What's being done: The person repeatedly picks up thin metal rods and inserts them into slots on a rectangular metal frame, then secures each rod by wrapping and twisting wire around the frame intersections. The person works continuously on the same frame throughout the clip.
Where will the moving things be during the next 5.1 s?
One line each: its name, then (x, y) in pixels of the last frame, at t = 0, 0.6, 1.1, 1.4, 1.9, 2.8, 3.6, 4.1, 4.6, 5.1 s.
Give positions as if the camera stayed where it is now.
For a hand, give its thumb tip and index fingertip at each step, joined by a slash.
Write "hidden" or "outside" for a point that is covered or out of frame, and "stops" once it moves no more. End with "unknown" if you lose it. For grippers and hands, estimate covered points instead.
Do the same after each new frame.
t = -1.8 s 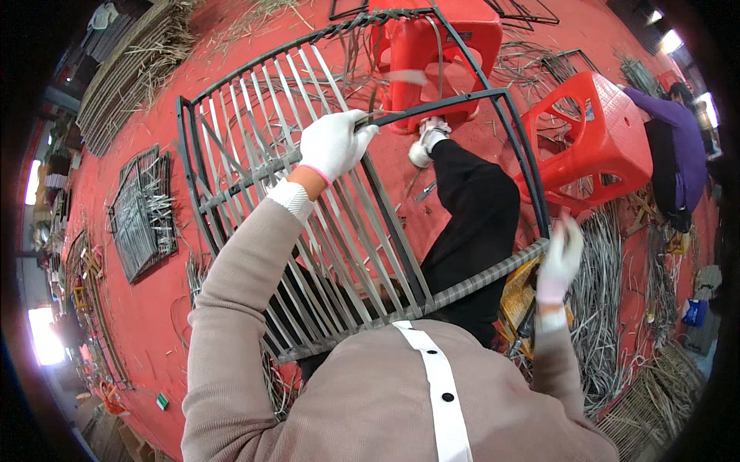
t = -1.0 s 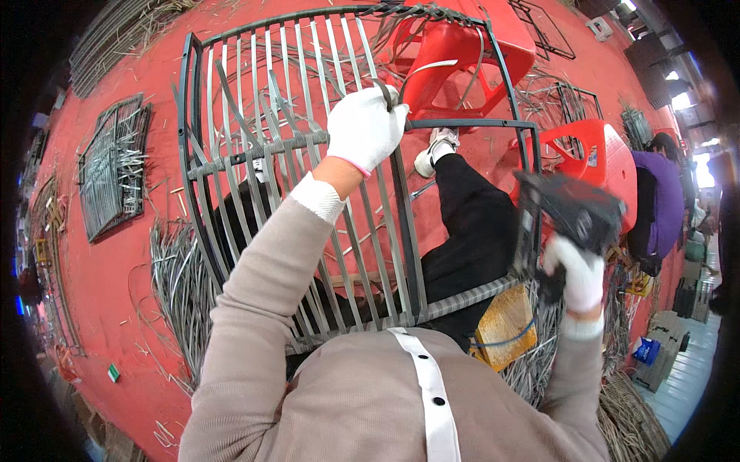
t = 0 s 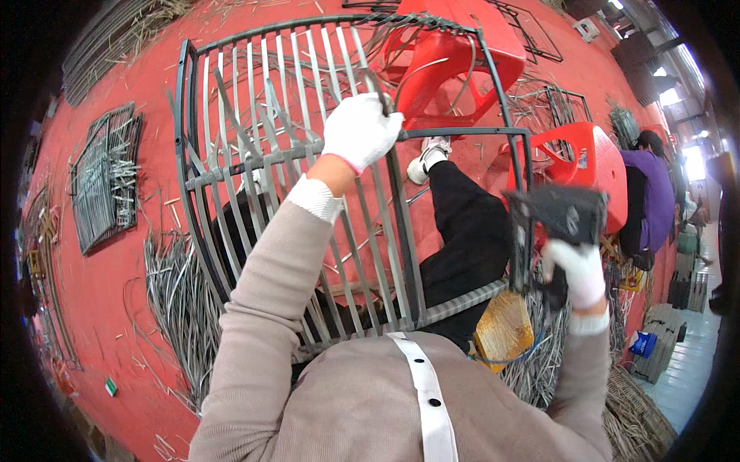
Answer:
black metal frame with gray wicker strips: (353, 173) (355, 165) (349, 174) (344, 182) (342, 188) (337, 190) (341, 168) (351, 162) (358, 190) (353, 184)
black pneumatic staple gun: (555, 225) (518, 319) stops
gray plastic wicker strip: hidden hidden hidden hidden hidden hidden (396, 156) (397, 182) (410, 233) (415, 248)
left hand: (397, 114)/(381, 117) (341, 82)/(356, 83) (361, 13)/(349, 28) (358, 17)/(346, 21) (356, 23)/(353, 18) (358, 19)/(356, 15) (347, 13)/(344, 10) (418, 265)/(411, 263) (419, 133)/(410, 117) (400, 122)/(391, 115)
right hand: (545, 247)/(543, 242) (543, 284)/(553, 274) (379, 58)/(381, 52) (349, 44)/(345, 44) (363, 0)/outside (427, 46)/(427, 43) (402, 201)/(400, 214) (467, 295)/(458, 293) (431, 307)/(421, 308) (439, 318)/(431, 326)

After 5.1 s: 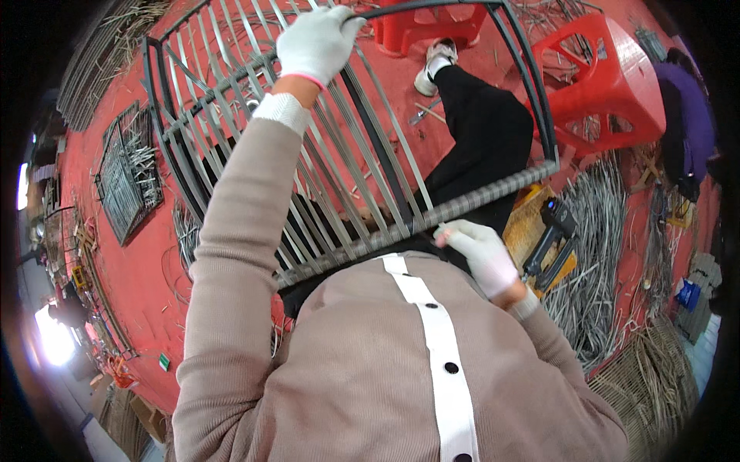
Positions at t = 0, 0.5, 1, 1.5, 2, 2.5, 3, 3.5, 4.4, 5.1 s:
black metal frame with gray wicker strips: (341, 98) (328, 88) (327, 92) (328, 87) stops
black pneumatic staple gun: (553, 233) (553, 233) (553, 233) (553, 233) (553, 233) (553, 233) (567, 232) (579, 230) outside (592, 208)
gray plastic wicker strip: (405, 144) (398, 125) (399, 128) (391, 122) (395, 132) (393, 132) (397, 132) (396, 120) (416, 121) (399, 122)
left hand: (356, 19)/(349, 17) (335, 26)/(329, 26) (354, 28)/(346, 29) (352, 26)/(344, 34) (358, 30)/(354, 41) (365, 35)/(363, 42) (374, 26)/(363, 22) (355, 14)/(352, 18) (365, 10)/(359, 17) (350, 19)/(350, 16)
right hand: (445, 224)/(437, 236) outside outside/(331, 6) (362, 19)/(355, 31) (374, 28)/(369, 43) (388, 30)/(379, 44) (562, 168)/(569, 162) (567, 228)/(573, 223) (441, 24)/(452, 25) (576, 225)/(584, 210)

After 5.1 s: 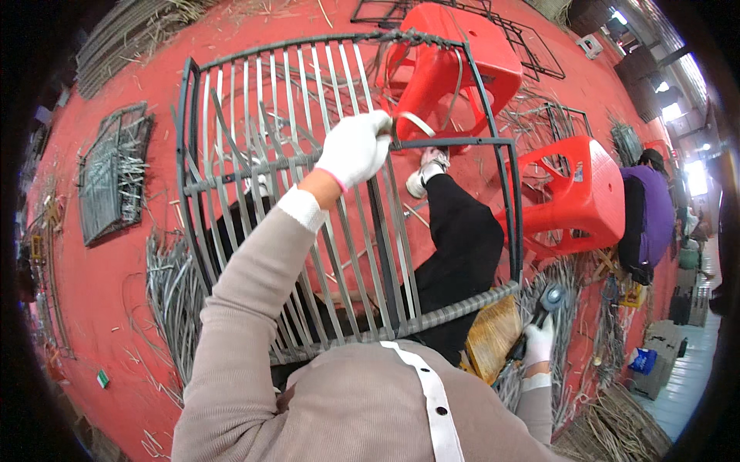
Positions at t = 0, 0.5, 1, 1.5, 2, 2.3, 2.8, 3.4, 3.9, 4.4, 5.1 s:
black metal frame with gray wicker strips: (347, 185) (346, 179) (340, 192) (337, 191) (340, 195) (338, 191) (343, 192) (348, 172) (376, 187) (376, 187) (355, 192)
black pneumatic staple gun: (546, 310) (517, 319) stops
gray plastic wicker strip: hidden hidden hidden hidden hidden hidden hidden (393, 209) (399, 192) (402, 248) (417, 238)
left hand: (389, 135)/(387, 130) (357, 49)/(352, 42) (359, 37)/(357, 30) (360, 39)/(361, 31) (362, 41)/(357, 39) (365, 38)/(359, 33) (366, 37)/(364, 33) (368, 31)/(364, 22) (410, 265)/(405, 263) (431, 196)/(429, 181) (394, 131)/(390, 126)
right hand: (531, 324)/(539, 311) (538, 223)/(540, 210) (355, 54)/(357, 43) (358, 18)/(363, 25) (362, 55)/(359, 60) (365, 19)/(378, 22) (389, 141)/(385, 138) (397, 246)/(395, 263) (464, 301)/(453, 297) (425, 323)/(418, 329) (448, 273)/(437, 284)

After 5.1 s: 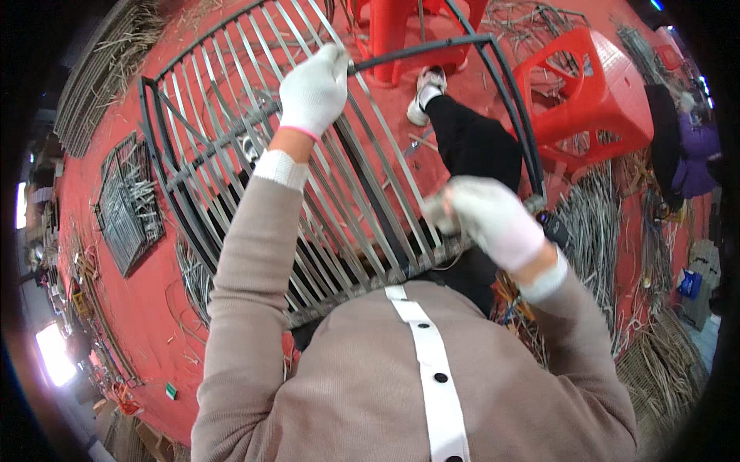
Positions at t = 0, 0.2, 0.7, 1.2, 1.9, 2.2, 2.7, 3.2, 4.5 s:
black metal frame with gray wicker strips: (330, 133) (324, 126) (317, 119) (324, 121) (328, 119) (327, 116) (326, 123) (324, 126) (315, 127)
black pneumatic staple gun: (554, 231) (554, 231) (554, 231) (554, 231) (554, 231) (552, 236) (550, 241) (548, 246) (434, 41)
gray plastic wicker strip: (402, 162) (408, 158) (399, 155) (399, 163) (405, 168) (406, 163) (405, 163) (405, 161) (419, 160)
left hand: (348, 59)/(346, 56) (341, 61)/(337, 60) (361, 67)/(353, 63) (358, 68)/(352, 81) (366, 70)/(366, 76) (371, 74)/(365, 59) (385, 74)/(368, 70) (379, 56)/(372, 54) (365, 56)/(369, 55)
right hand: (448, 195)/(439, 210) (365, 38)/(357, 55) (334, 36)/(331, 53) (378, 65)/(379, 85) (385, 70)/(384, 84) (372, 13)/(360, 26) (393, 25)/(377, 40) (533, 265)/(555, 257) (450, 80)/(461, 87)

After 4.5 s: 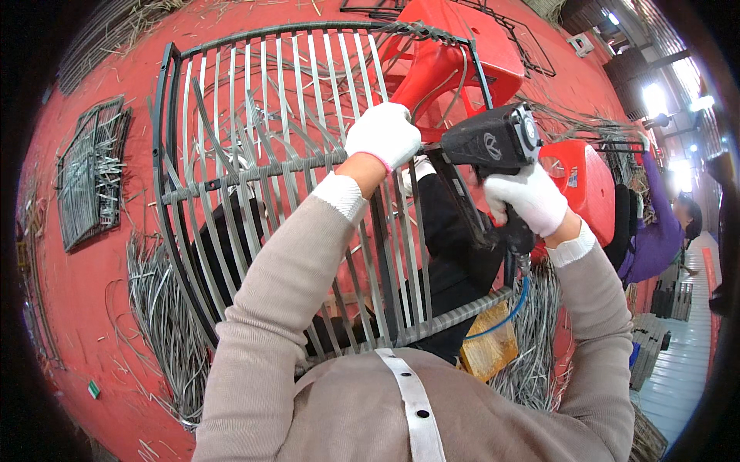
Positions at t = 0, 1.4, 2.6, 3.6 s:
black metal frame with gray wicker strips: (335, 185) (341, 180) (372, 159) (365, 164)
left hand: (404, 131)/(404, 128) (237, 295)/(213, 259) (230, 306)/(187, 284) (310, 280)/(287, 237)
right hand: (488, 194)/(495, 203) (518, 254)/(513, 254) (521, 250)/(519, 252) (522, 252)/(520, 253)

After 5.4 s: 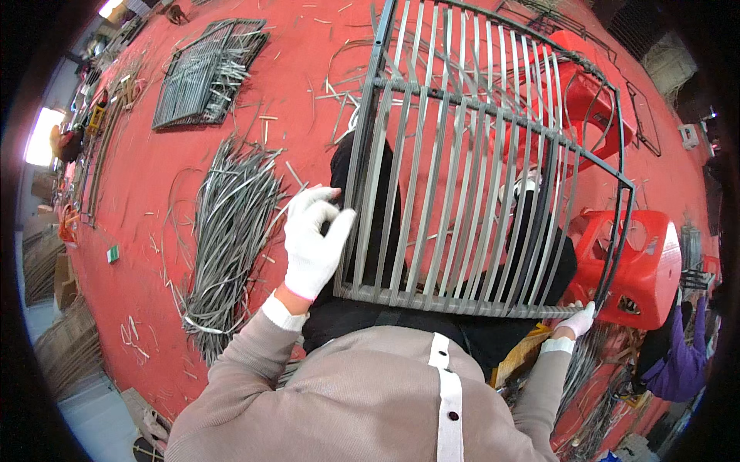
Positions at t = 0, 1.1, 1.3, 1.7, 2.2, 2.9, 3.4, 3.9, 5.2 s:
left hand: (349, 213)/(337, 216) (365, 93)/(340, 55) (355, 94)/(349, 56) (367, 101)/(382, 78) (367, 100)/(380, 77) (382, 100)/(379, 78) (376, 97)/(371, 82) (381, 94)/(382, 87) (368, 160)/(347, 121)

